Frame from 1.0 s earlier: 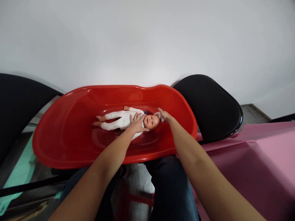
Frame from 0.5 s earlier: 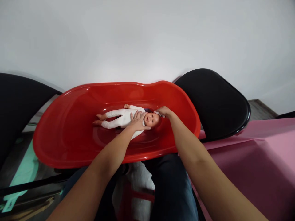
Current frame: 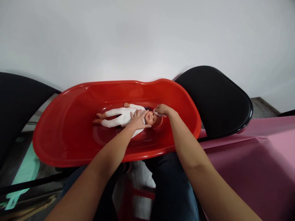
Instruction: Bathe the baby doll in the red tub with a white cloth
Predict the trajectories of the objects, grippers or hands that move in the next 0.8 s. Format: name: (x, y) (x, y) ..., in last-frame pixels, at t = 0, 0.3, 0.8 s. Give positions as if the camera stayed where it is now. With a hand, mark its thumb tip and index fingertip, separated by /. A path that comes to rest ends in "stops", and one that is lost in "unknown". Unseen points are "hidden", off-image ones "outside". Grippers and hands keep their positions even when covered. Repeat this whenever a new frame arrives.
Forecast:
small white cloth: (158, 113) (159, 115) (161, 121)
right hand: (155, 112)/(157, 113) (157, 117)/(156, 110) (159, 129)/(159, 125)

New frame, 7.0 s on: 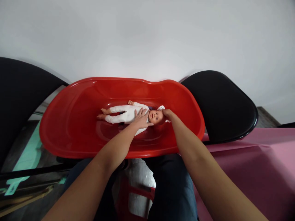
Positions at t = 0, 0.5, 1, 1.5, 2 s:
small white cloth: hidden (156, 108) (163, 110) (166, 116) (154, 108)

